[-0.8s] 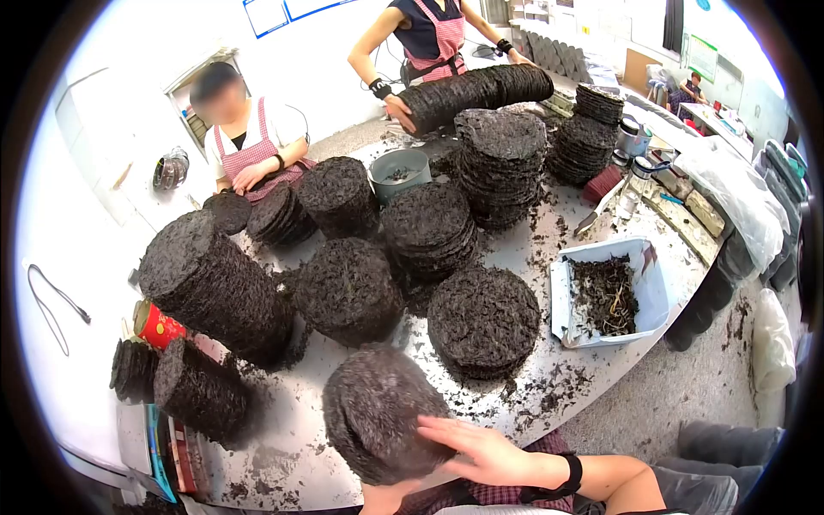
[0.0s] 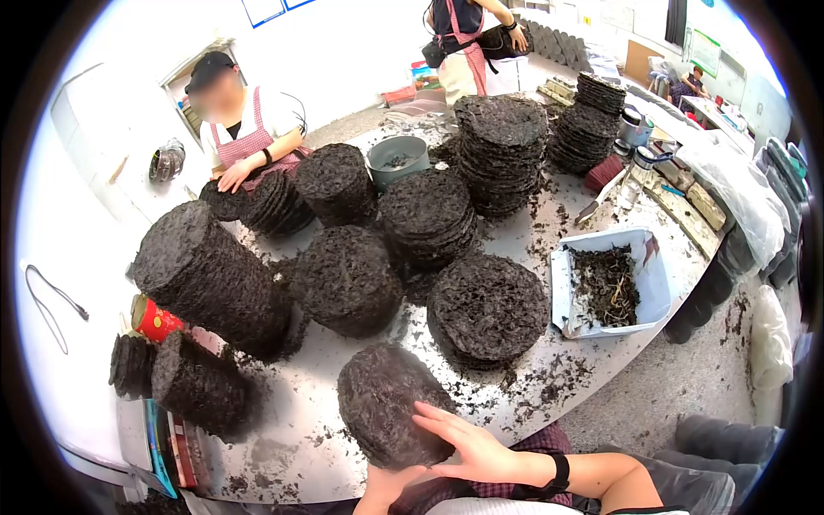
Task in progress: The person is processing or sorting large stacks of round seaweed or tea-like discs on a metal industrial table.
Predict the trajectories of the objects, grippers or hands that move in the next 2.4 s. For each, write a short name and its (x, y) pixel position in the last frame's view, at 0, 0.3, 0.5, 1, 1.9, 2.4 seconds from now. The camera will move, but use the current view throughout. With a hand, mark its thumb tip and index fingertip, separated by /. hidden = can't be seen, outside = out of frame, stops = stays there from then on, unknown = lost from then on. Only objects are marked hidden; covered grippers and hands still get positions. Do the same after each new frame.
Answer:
dark round seaweed disc: (395, 403) (400, 376) (491, 285) (492, 299) stops
left hand: (423, 467)/(400, 431) (411, 459)/(382, 428) (410, 463)/(382, 430) (424, 469)/(396, 430) (431, 466)/(406, 425) (435, 473)/(411, 431)
right hand: (431, 471)/(417, 417) (466, 410)/(459, 385) (541, 317)/(547, 293) (430, 466)/(416, 424) (429, 472)/(414, 429) (435, 469)/(422, 410)

